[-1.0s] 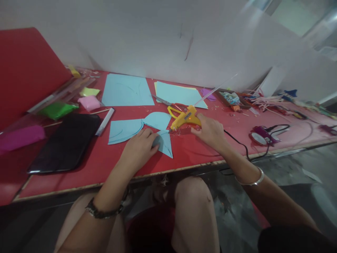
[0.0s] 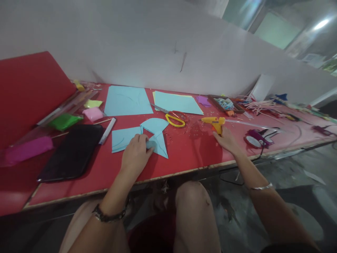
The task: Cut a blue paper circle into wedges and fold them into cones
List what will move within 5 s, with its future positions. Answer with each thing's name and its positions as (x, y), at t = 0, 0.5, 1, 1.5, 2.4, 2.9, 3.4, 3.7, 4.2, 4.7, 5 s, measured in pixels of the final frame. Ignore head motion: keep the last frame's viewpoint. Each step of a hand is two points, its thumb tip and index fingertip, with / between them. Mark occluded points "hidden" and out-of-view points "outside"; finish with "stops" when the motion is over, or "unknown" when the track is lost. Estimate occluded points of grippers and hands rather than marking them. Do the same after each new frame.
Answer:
folded blue paper cone: (159, 145) (164, 145) (163, 152) stops
left hand: (150, 146)/(149, 143) (154, 147)/(158, 144) (152, 149)/(158, 149) (149, 145)/(156, 139) (152, 146)/(158, 139) (152, 149)/(163, 147) (153, 148)/(161, 143) (152, 146)/(160, 141) (152, 148)/(157, 147) (152, 148)/(156, 150) (152, 148)/(156, 150)
right hand: (215, 131)/(217, 129) (191, 147)/(181, 145) (177, 151)/(164, 150) (176, 154)/(162, 152) (171, 160)/(164, 153) (171, 158)/(166, 157) (171, 150)/(163, 153) (169, 146)/(160, 149) (169, 145)/(158, 147) (178, 150)/(166, 156) (180, 152)/(168, 158)

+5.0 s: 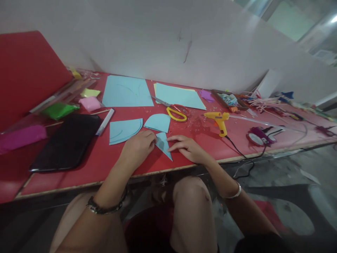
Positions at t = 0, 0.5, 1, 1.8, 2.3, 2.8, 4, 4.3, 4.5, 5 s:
folded blue paper cone: (164, 144) (164, 145) (164, 145) (159, 144) (168, 159) (151, 119) (150, 121) (160, 123) stops
left hand: (151, 142)/(155, 144) (152, 142)/(155, 144) (152, 142)/(155, 144) (147, 137)/(154, 134) (139, 129)/(142, 121) (134, 127)/(136, 120) (136, 125)/(146, 138) (144, 126)/(152, 137) (144, 126)/(148, 133) (141, 125)/(142, 127)
right hand: (180, 147)/(167, 153) (182, 149)/(168, 155) (183, 154)/(168, 156) (174, 161)/(160, 155) (163, 174)/(160, 171) (153, 127)/(145, 130) (157, 129)/(164, 120) (161, 127)/(162, 129) (162, 127)/(163, 129) (162, 128)/(164, 132)

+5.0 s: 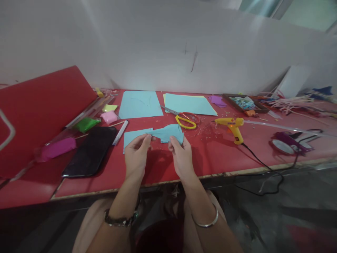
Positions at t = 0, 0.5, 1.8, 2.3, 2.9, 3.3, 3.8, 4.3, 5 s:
left hand: (151, 135)/(152, 136) (149, 135)/(150, 140) (146, 137)/(148, 143) (146, 136)/(148, 138) (145, 138)/(147, 144) (157, 140)/(161, 146) (167, 147)/(162, 145) (162, 142)/(157, 147) (152, 137)/(152, 143)
right hand: (171, 137)/(173, 140) (166, 140)/(166, 145) (163, 142)/(163, 150) (163, 140)/(165, 150) (166, 140)/(165, 149) (169, 139)/(169, 145) (165, 140)/(166, 143) (167, 140)/(166, 142) (168, 140)/(167, 149)

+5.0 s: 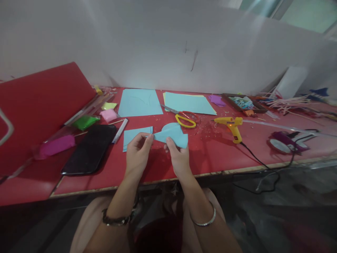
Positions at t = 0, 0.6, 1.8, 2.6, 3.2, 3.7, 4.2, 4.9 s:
left hand: (152, 135)/(152, 141) (149, 134)/(150, 143) (136, 128)/(147, 139) (148, 132)/(146, 145) (146, 131)/(150, 136) (155, 137)/(152, 139) (147, 133)/(148, 144) (152, 136)/(152, 143)

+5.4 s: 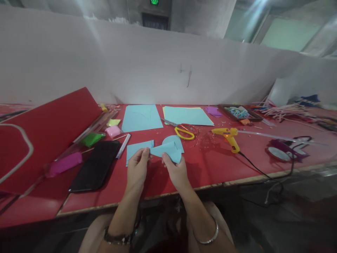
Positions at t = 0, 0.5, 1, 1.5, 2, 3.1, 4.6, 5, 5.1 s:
folded blue paper cone: (166, 150) (162, 154) (162, 152) (155, 154) (143, 155) (126, 139) (109, 105) (119, 111) (120, 111)
scissors with yellow and red handles: (179, 127) (179, 127) (179, 127) (179, 127) (179, 127) (177, 134) (157, 160) stops
left hand: (148, 148)/(150, 157) (158, 152)/(155, 159) (148, 148)/(152, 166) (155, 153)/(154, 169) (148, 151)/(147, 167) (135, 136)/(135, 146) (125, 103)/(120, 108) (134, 110)/(135, 122) (137, 111)/(137, 124)
right hand: (163, 153)/(163, 159) (158, 156)/(160, 161) (159, 153)/(162, 160) (158, 151)/(162, 159) (160, 141)/(161, 148) (172, 130)/(170, 140) (147, 172)/(158, 164) stops

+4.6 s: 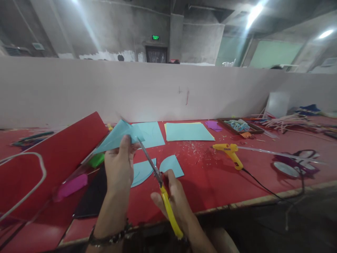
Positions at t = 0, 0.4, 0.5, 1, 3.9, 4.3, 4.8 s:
folded blue paper cone: (120, 136) (128, 139) (128, 139) (129, 141) (134, 154) (130, 151) (134, 128)
scissors with yellow and red handles: (160, 181) (162, 182) (162, 182) (161, 181) (169, 181) (166, 180) (173, 175)
left hand: (133, 133)/(129, 136) (140, 137)/(141, 147) (143, 138)/(143, 149) (143, 137)/(144, 148) (148, 153)/(147, 149) (145, 144)/(145, 145) (139, 123)/(139, 123)
right hand: (151, 194)/(161, 186) (150, 194)/(160, 187) (152, 194)/(159, 188) (153, 190)/(161, 191) (160, 187)/(168, 190) (157, 189)/(167, 189) (165, 181)/(170, 183)

